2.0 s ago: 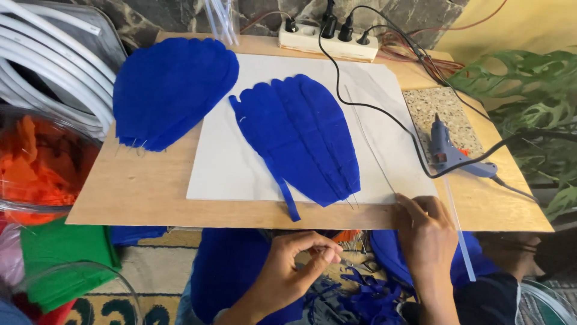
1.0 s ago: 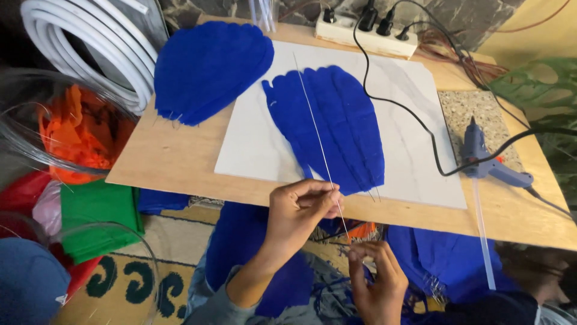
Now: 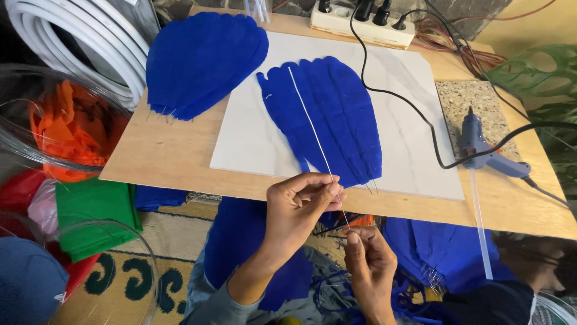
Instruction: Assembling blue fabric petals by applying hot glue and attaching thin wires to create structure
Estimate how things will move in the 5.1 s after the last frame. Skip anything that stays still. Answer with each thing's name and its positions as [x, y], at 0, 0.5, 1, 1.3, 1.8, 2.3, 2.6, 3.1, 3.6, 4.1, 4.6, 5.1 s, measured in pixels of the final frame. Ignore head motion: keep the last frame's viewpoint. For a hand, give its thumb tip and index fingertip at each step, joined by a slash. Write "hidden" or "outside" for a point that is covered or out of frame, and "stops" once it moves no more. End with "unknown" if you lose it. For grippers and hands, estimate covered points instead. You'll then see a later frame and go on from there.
thin metal wire: [320, 147] [317, 147] [308, 148] [307, 150] [322, 141] [329, 141] [325, 142] [330, 141] [326, 146] [387, 123] [402, 136] [402, 136]
left hand: [339, 192]/[338, 182] [334, 191]/[334, 179] [326, 183]/[326, 173] [325, 182]/[325, 173] [345, 202]/[343, 192] [350, 198]/[348, 189] [346, 182]/[344, 169] [343, 175]/[342, 164] [338, 169]/[334, 170] [294, 122]/[289, 103] [301, 130]/[297, 110] [294, 124]/[293, 106]
right hand: [351, 237]/[344, 235] [353, 237]/[344, 235] [352, 244]/[347, 241] [352, 247]/[348, 244] [356, 237]/[356, 230] [358, 241]/[359, 231] [365, 243]/[367, 231] [362, 243]/[364, 231] [353, 236]/[357, 223] [418, 183]/[417, 166] [474, 183]/[486, 163] [498, 166]/[497, 141]

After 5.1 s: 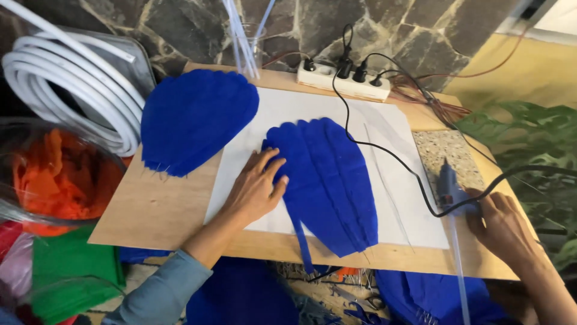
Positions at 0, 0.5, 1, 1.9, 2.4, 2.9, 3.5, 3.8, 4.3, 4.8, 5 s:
blue hot glue gun: [453, 194] [467, 208] [428, 253] [304, 129] [301, 128] [297, 127] [293, 128] [291, 128] [286, 136] [329, 190] [408, 202]
right hand: [475, 215]/[471, 191] [491, 232]/[487, 209] [434, 272]/[435, 243] [303, 143]/[328, 152] [306, 142]/[329, 150] [307, 142]/[330, 148] [308, 143]/[328, 147] [306, 143]/[329, 148] [314, 154]/[313, 140] [379, 207]/[358, 184] [444, 222]/[430, 199]

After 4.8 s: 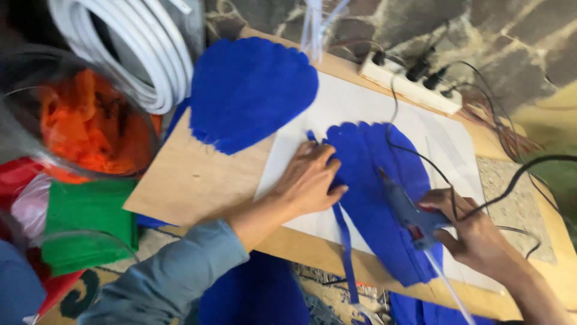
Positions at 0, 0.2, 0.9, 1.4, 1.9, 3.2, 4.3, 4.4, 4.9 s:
thin metal wire: [446, 206] [446, 206] [446, 206] [446, 206] [464, 203] [383, 204] [386, 205] [387, 207] [380, 212]
blue hot glue gun: [412, 215] [482, 243] [509, 209] [516, 212] stops
left hand: [343, 185]/[334, 166] [344, 183]/[335, 161] [345, 187]/[336, 162] [344, 187]/[338, 163] [347, 185]/[336, 166] [350, 185]/[346, 153] [349, 188]/[349, 150] stops
right hand: [439, 235]/[422, 205] [500, 264]/[492, 236] [535, 229]/[531, 201] [433, 166]/[437, 167] [453, 178]/[462, 185] [366, 174]/[358, 160] [362, 171]/[353, 163] [362, 172]/[354, 164] [450, 270]/[440, 246]

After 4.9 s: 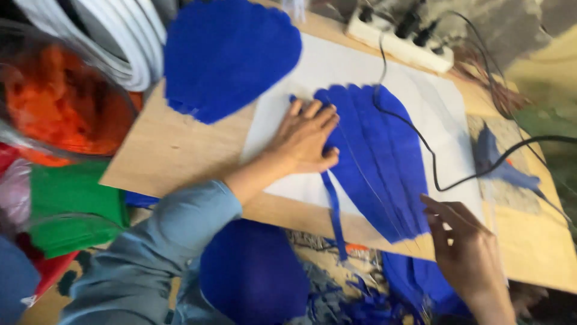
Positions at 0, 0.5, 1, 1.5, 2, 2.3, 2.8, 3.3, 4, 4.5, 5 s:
narrow blue fabric strip: [328, 183] [328, 183] [323, 176] [313, 179] [335, 193] [347, 230] [354, 224] [350, 170] [350, 163] stops
left hand: [333, 150]/[332, 116] [331, 149]/[330, 115] [332, 141]/[330, 117] [311, 183]/[305, 203] [329, 175]/[330, 176] [351, 190]/[353, 188] [350, 191]/[352, 205] [339, 154]/[345, 130] [341, 151]/[339, 131] [342, 149]/[339, 133] [341, 149]/[335, 136]
right hand: [429, 223]/[420, 200] [409, 256]/[403, 240] [321, 206]/[329, 181] [330, 197]/[321, 185] [354, 263]/[344, 258] [384, 231]/[383, 208] [356, 199]/[359, 195] [347, 96]/[345, 92] [335, 90]/[331, 96] [335, 90]/[331, 95] [341, 105]/[327, 96]

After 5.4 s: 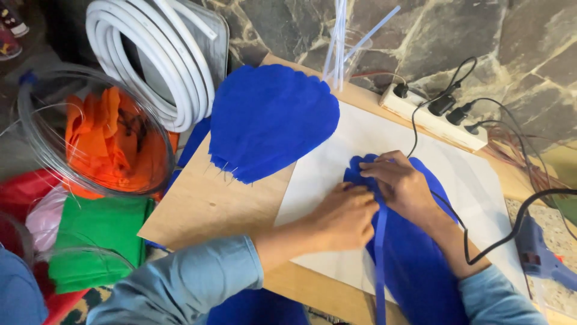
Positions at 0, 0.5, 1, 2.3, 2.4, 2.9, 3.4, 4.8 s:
thin metal wire: [384, 251] [384, 251] [384, 251] [384, 251] [384, 251] [384, 251] [386, 254] [393, 243]
narrow blue fabric strip: [380, 239] [369, 255] [367, 252] [357, 222] [355, 227] [357, 246] [356, 243] [365, 252]
left hand: [366, 221]/[369, 210] [340, 189]/[366, 166] [336, 183]/[362, 156] [350, 193]/[357, 174] [350, 193]/[357, 172] [351, 194]/[358, 173] [351, 194]/[358, 173] [380, 227]/[356, 175]
right hand: [378, 173]/[363, 174] [405, 255]/[396, 242] [372, 205]/[366, 194] outside [456, 324]/[451, 322] outside outside [432, 306]/[422, 271]

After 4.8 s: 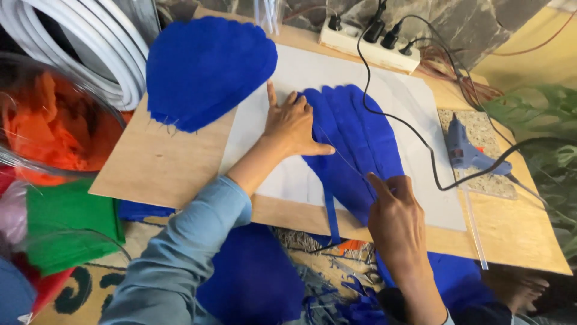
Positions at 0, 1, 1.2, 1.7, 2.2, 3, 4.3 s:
narrow blue fabric strip: [325, 176] [330, 176] [330, 174] [332, 176] [328, 167] [318, 161] [278, 39]
left hand: [332, 150]/[306, 108] [333, 127]/[308, 106] [333, 128]/[308, 107] [335, 129]/[309, 107] [330, 128]/[311, 99] [292, 108]/[306, 95] outside
right hand: [380, 202]/[369, 175] [354, 159]/[353, 162] [354, 158]/[353, 161] [361, 165]/[358, 167] [374, 202]/[369, 189] [416, 239]/[416, 218] [500, 210]/[508, 187]

